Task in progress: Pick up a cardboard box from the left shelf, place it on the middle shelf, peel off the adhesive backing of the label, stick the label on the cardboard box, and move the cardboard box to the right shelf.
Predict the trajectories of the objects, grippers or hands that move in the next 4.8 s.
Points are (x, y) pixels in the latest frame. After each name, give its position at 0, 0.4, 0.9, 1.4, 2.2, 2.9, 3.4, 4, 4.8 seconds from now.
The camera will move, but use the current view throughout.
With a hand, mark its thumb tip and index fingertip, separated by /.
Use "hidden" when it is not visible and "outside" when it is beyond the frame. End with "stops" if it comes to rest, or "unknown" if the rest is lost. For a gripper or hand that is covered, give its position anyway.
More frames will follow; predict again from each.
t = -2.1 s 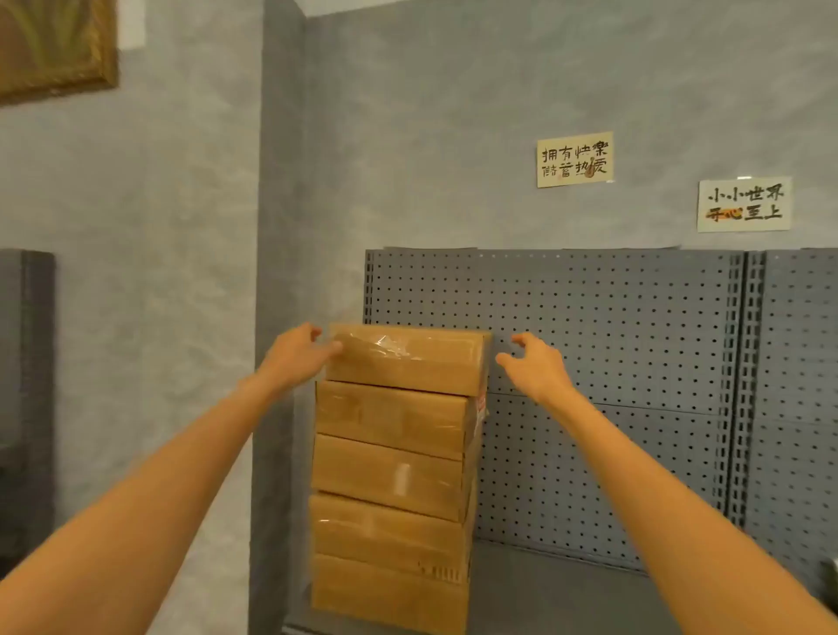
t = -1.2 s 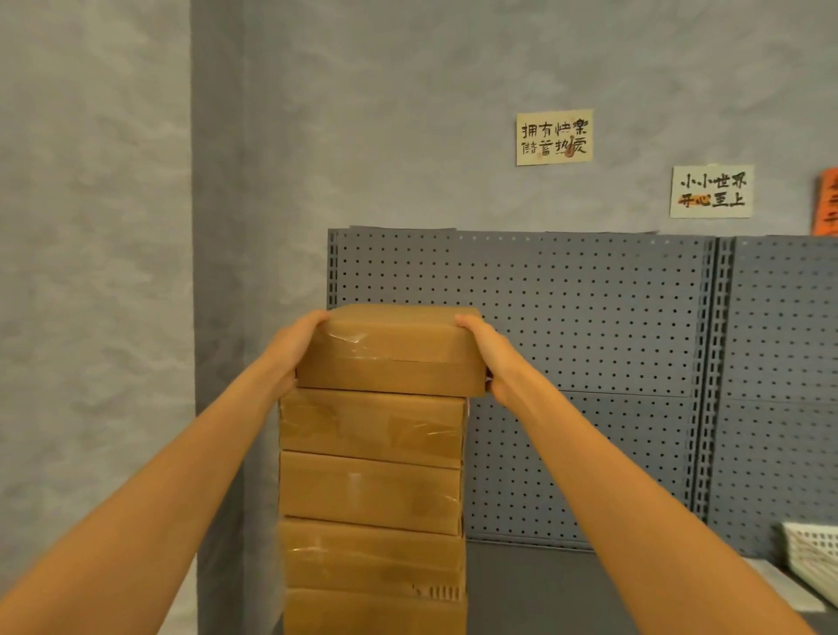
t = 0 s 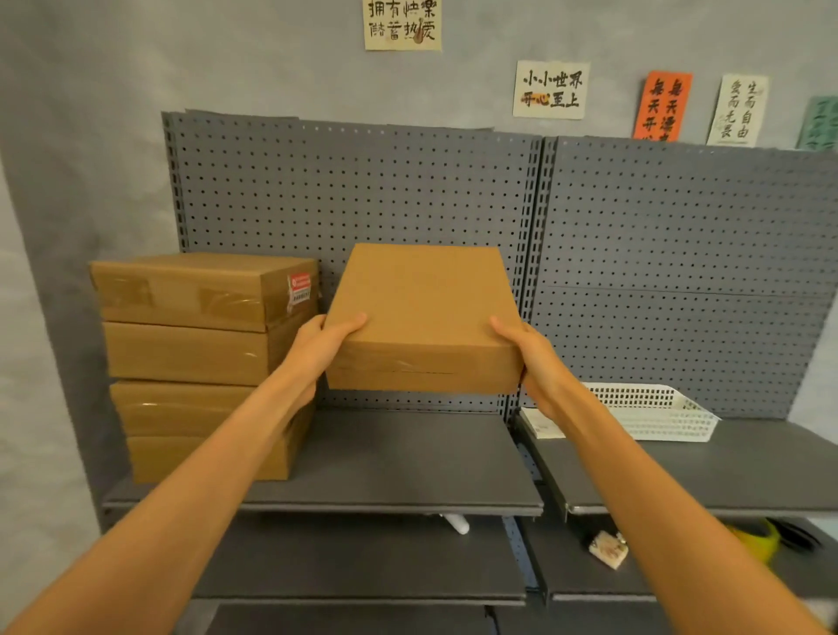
brown cardboard box: (423, 317) (441, 387) (468, 430) (467, 425) stops
white printed shipping label: (541, 423) (541, 423) (541, 423) (541, 423) (541, 423) (541, 423) (545, 413) (546, 396) (501, 348)
left hand: (364, 310)/(350, 316) (392, 381)/(375, 388) (425, 423)/(398, 420) (431, 414)/(410, 410) (445, 405)/(443, 391) (494, 389)/(490, 384) (492, 389)/(489, 383) (490, 388)/(489, 380) (473, 379)/(476, 378)
right hand: (488, 318)/(488, 317) (497, 391)/(500, 388) (517, 430)/(517, 429) (516, 429)/(516, 432) (526, 414)/(531, 418) (558, 413)/(564, 410) (555, 423)/(564, 412) (566, 397)/(565, 402) (517, 356)/(515, 356)

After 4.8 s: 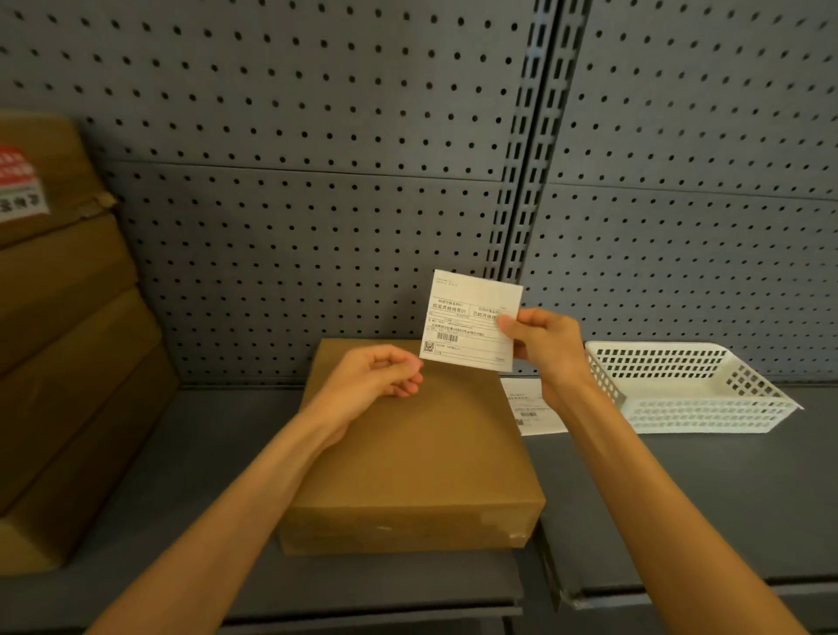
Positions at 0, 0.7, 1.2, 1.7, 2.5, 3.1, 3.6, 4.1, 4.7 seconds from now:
white printed shipping label: (470, 321) (457, 326) (453, 327) (443, 349) (409, 350) (431, 362) (472, 340) (511, 328) (600, 346)
translucent label backing sheet: hidden hidden hidden hidden hidden (415, 363) (425, 344) (412, 334) (452, 350)
left hand: (419, 367)/(425, 364) (407, 363)/(415, 364) (405, 364)/(413, 363) (406, 365)/(414, 362) (407, 370)/(413, 369) (399, 373)/(407, 374) (384, 346)/(393, 358) (350, 328)/(360, 337) (430, 314)/(439, 325)
right hand: (500, 319)/(497, 321) (488, 323)/(483, 322) (482, 325)/(477, 323) (467, 348)/(468, 339) (406, 369)/(408, 357) (443, 347)/(433, 352) (506, 328)/(496, 331) (565, 326)/(549, 329) (624, 347)/(612, 354)

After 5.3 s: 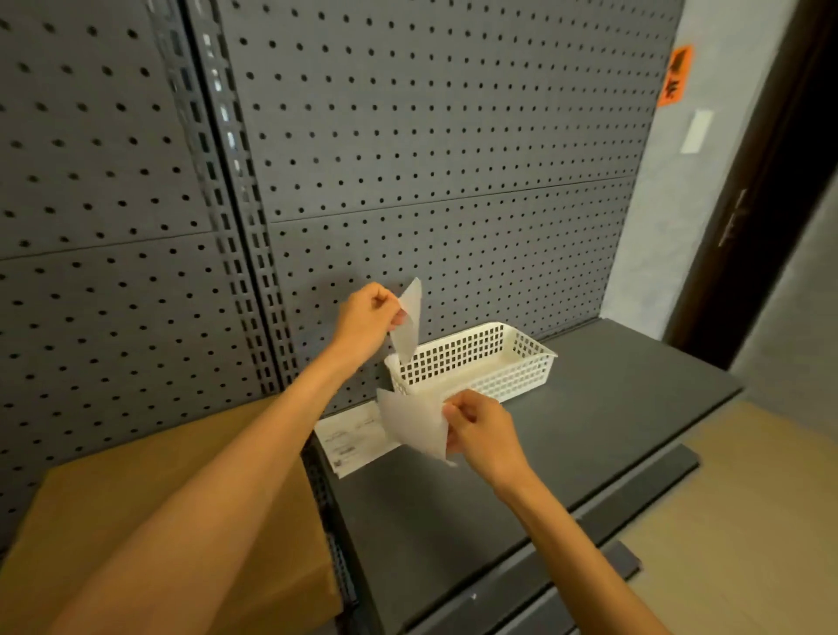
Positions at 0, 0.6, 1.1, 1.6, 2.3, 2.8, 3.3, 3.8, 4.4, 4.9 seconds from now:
white printed shipping label: (416, 423) (444, 425) (361, 383) (202, 399) (150, 442) (167, 480) (169, 485) (168, 491) (155, 502) (155, 502)
translucent label backing sheet: (407, 321) (465, 372) hidden hidden hidden hidden hidden hidden hidden hidden
left hand: (390, 301)/(398, 307) (415, 352)/(411, 350) (330, 341)/(328, 366) (172, 412)/(181, 415) (88, 451)/(105, 453) (123, 517)/(106, 503) (131, 519)/(111, 505) (106, 514)/(73, 487) (127, 554)/(142, 490) (125, 558)/(141, 494)
right hand: (448, 409)/(442, 421) (477, 416)/(467, 425) (385, 370)/(377, 387) (192, 428)/(184, 443) (187, 425)/(207, 434) (201, 461)/(230, 476) (207, 471)/(223, 488) (212, 468)/(224, 465) (193, 530)/(185, 480) (188, 541)/(175, 500)

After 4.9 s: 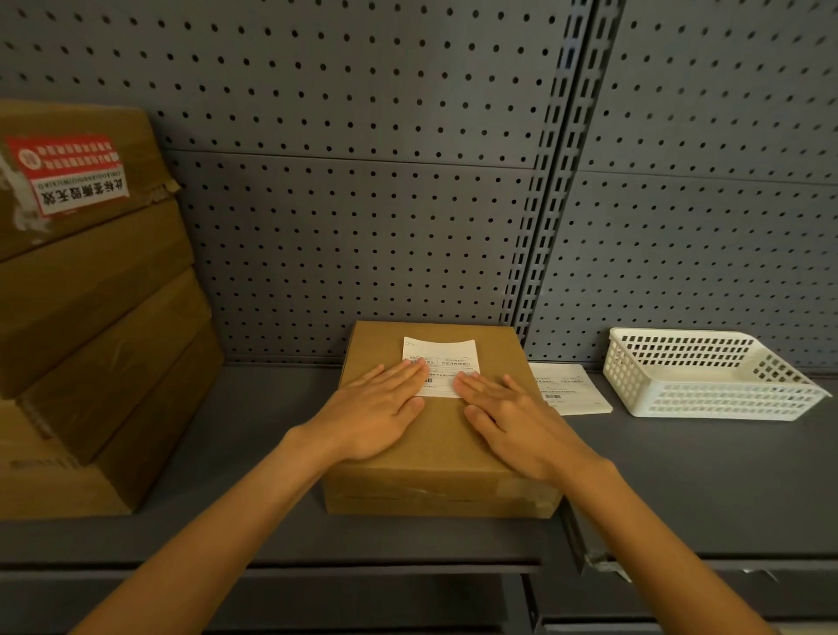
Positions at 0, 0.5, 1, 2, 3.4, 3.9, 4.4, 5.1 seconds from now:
brown cardboard box: (440, 424) (440, 424) (440, 424) (440, 424) (440, 424) (441, 419) (442, 422) (529, 402)
white printed shipping label: (440, 367) (440, 367) (440, 367) (440, 367) (440, 367) (440, 367) (445, 372) (541, 353)
left hand: (423, 395)/(429, 358) (425, 396)/(427, 358) (422, 395)/(427, 356) (407, 359)/(403, 329) (420, 388)/(403, 330) (401, 374)/(352, 321) (366, 408)/(368, 418) (413, 405)/(418, 376)
right hand: (463, 404)/(450, 372) (448, 388)/(448, 348) (462, 363)/(462, 336) (460, 365)/(460, 336) (467, 379)/(475, 338) (482, 371)/(507, 330) (517, 405)/(507, 415) (644, 454)/(636, 419)

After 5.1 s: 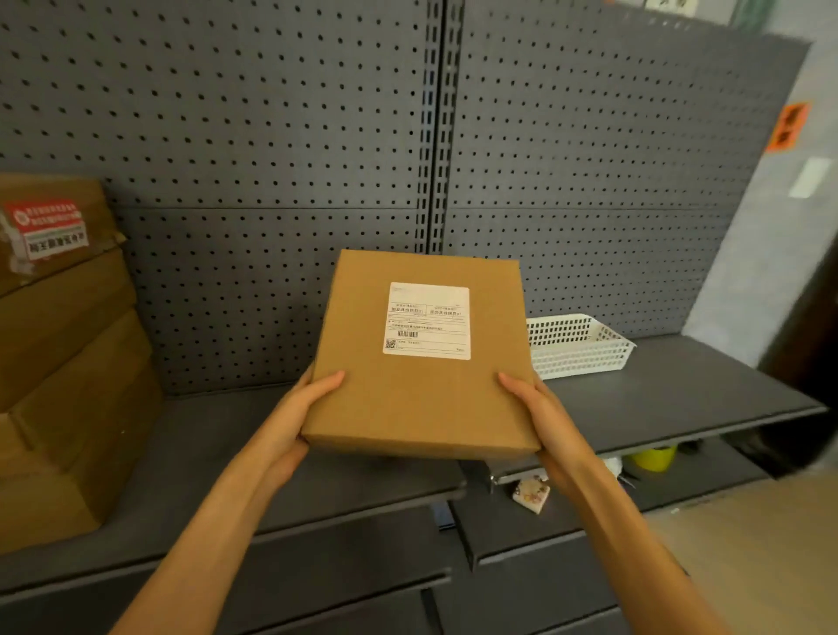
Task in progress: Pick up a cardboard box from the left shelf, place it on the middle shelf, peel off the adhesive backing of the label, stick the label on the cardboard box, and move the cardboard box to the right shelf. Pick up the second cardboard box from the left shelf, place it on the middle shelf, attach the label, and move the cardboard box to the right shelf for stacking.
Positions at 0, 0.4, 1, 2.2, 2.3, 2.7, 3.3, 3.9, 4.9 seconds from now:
brown cardboard box: (424, 354) (588, 356) outside outside outside (777, 306) (735, 341) (728, 344) (739, 345)
white printed shipping label: (427, 321) (593, 324) outside outside outside (761, 286) (715, 319) (707, 322) (731, 318)
left hand: (346, 371)/(348, 356) (503, 367)/(484, 341) outside/(777, 360) (826, 299)/(787, 293) (810, 293)/(773, 289) (736, 315)/(704, 318) (705, 338)/(674, 349) (695, 340)/(663, 353) (686, 329)/(656, 320)
right hand: (496, 372)/(496, 359) (688, 407)/(676, 383) outside outside outside (824, 308)/(794, 311) (758, 331)/(737, 340) (744, 332)/(727, 343) (750, 316)/(738, 299)

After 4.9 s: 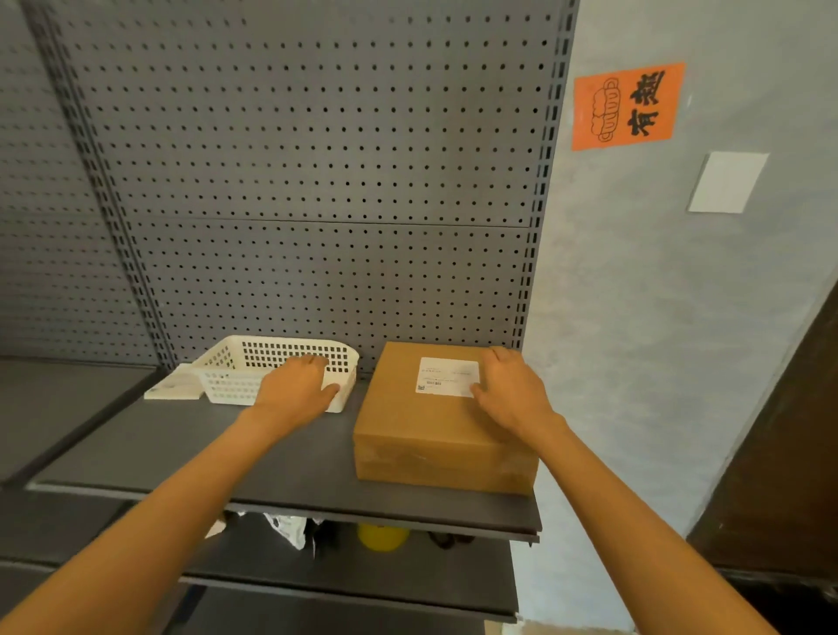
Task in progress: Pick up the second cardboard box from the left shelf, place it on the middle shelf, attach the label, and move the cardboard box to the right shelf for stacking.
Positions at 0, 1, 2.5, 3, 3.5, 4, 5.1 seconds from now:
left hand: (338, 378)/(322, 361) outside outside outside outside outside outside
right hand: (470, 378)/(481, 353) outside outside outside outside outside outside

